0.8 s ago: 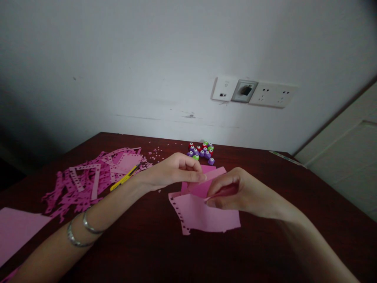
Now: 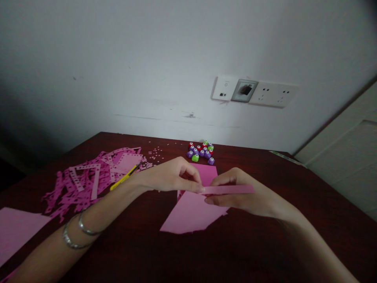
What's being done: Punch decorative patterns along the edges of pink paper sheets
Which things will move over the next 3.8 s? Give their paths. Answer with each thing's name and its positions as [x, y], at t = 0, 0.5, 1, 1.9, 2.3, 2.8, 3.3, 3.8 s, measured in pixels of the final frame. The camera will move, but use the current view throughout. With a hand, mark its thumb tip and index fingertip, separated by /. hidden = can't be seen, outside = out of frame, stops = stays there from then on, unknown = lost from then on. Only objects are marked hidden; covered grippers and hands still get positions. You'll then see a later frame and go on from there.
light pink paper sheet: [194, 212] [215, 194] [228, 165] [228, 172] [228, 171] [222, 172] [218, 174] [217, 175]
punched pink paper strip: [203, 190] [152, 141] [104, 152] hidden hidden hidden hidden hidden
left hand: [205, 193]/[200, 195] [163, 138]/[161, 143] [123, 142]/[104, 146] [227, 214]/[222, 212] [217, 206]/[214, 209] [156, 158]/[156, 159] [202, 185]/[197, 190] [200, 185]/[196, 187]
right hand: [210, 202]/[214, 210] [225, 182]/[226, 186] [242, 159]/[243, 161] [244, 171]/[246, 172] [244, 169]/[245, 171] [240, 171]/[240, 173] [236, 172]/[237, 174] [234, 173]/[235, 175]

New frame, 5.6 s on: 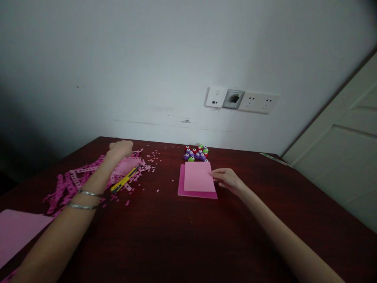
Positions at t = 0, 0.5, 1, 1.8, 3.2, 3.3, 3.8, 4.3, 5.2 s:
purple craft punch: [206, 160] [206, 160] [206, 160] [206, 160] [206, 160] [206, 160] [206, 160] [206, 162] [215, 163]
right hand: [209, 174]/[211, 176] [211, 176]/[213, 178] [218, 178]/[214, 177] [219, 164]/[216, 165] [218, 163]/[216, 164] [218, 163]/[215, 164] [215, 164]/[210, 159] [210, 164]/[205, 161] [217, 167]/[215, 163]

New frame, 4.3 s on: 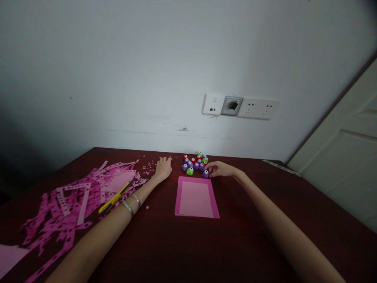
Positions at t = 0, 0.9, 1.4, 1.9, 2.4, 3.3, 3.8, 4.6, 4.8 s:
purple craft punch: [206, 174] [216, 176] [217, 179] [216, 179] [216, 180] [214, 181] stops
left hand: [168, 164]/[171, 160] [190, 184]/[191, 184] [185, 184]/[184, 183] [185, 184]/[185, 184] [185, 184]/[184, 185] [186, 179]/[186, 180] stops
right hand: [210, 176]/[205, 172] [218, 181]/[216, 176] [219, 183]/[216, 179] [219, 184]/[215, 179] [219, 185]/[215, 180] [218, 186]/[214, 181] stops

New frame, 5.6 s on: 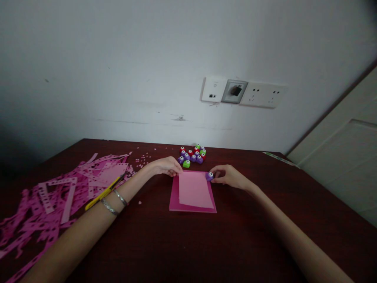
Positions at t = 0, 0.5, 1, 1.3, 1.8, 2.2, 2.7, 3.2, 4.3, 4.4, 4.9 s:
left hand: [182, 174]/[182, 174] [181, 174]/[182, 174] [182, 174]/[182, 174] [183, 174]/[182, 175] [183, 177]/[183, 178] [182, 177]/[182, 179] [200, 187]/[192, 173] [199, 198]/[192, 174] [208, 169]/[200, 179] [211, 171]/[201, 180] [212, 179]/[201, 183]
right hand: [212, 181]/[209, 176] [212, 181]/[209, 176] [212, 180]/[209, 176] [211, 181]/[208, 176] [209, 182]/[206, 177] [209, 182]/[205, 177] [212, 183]/[208, 176] [210, 183]/[207, 177] [205, 174]/[215, 183] [205, 176]/[215, 183] [204, 180]/[212, 184]

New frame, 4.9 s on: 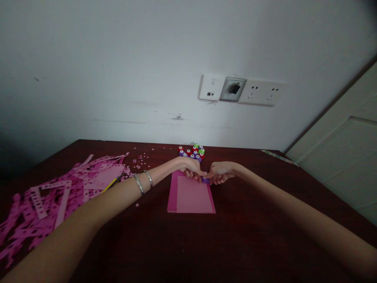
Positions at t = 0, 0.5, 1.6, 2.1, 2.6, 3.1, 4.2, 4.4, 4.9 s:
purple craft punch: [205, 180] [205, 180] [209, 177] [223, 172] [223, 174] [223, 174] [223, 174] [223, 174] hidden
purple craft punch: [179, 160] [179, 160] [179, 160] [179, 160] [179, 160] [179, 160] [193, 175] [195, 184] [197, 189]
left hand: [211, 179]/[199, 183] [207, 173]/[199, 174] unknown
right hand: [203, 180]/[211, 184] [202, 178]/[212, 182] [212, 180]/[209, 175] [225, 176]/[223, 173] [226, 168]/[223, 165] [218, 172]/[216, 172] [214, 174]/[207, 169] [211, 186]/[202, 179] [205, 191]/[196, 188]

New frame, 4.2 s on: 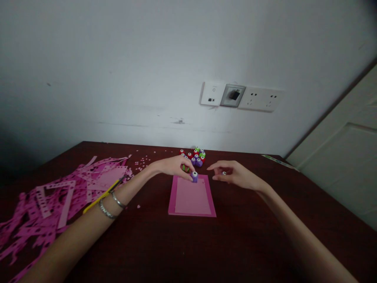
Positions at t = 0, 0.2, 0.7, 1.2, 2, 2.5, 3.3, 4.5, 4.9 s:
purple craft punch: [194, 177] [196, 186] [198, 191] [203, 187] [216, 181] [214, 181] [211, 182] stops
left hand: [192, 180]/[196, 177] [192, 190]/[198, 185] [193, 196]/[196, 191] [189, 187]/[195, 182] [182, 183]/[180, 179] [181, 176]/[181, 177] stops
right hand: [215, 177]/[208, 172] [212, 188]/[203, 181] [206, 193]/[197, 191] [209, 192]/[205, 185] [221, 186]/[219, 181] [218, 186]/[216, 181] [214, 188]/[213, 183] stops

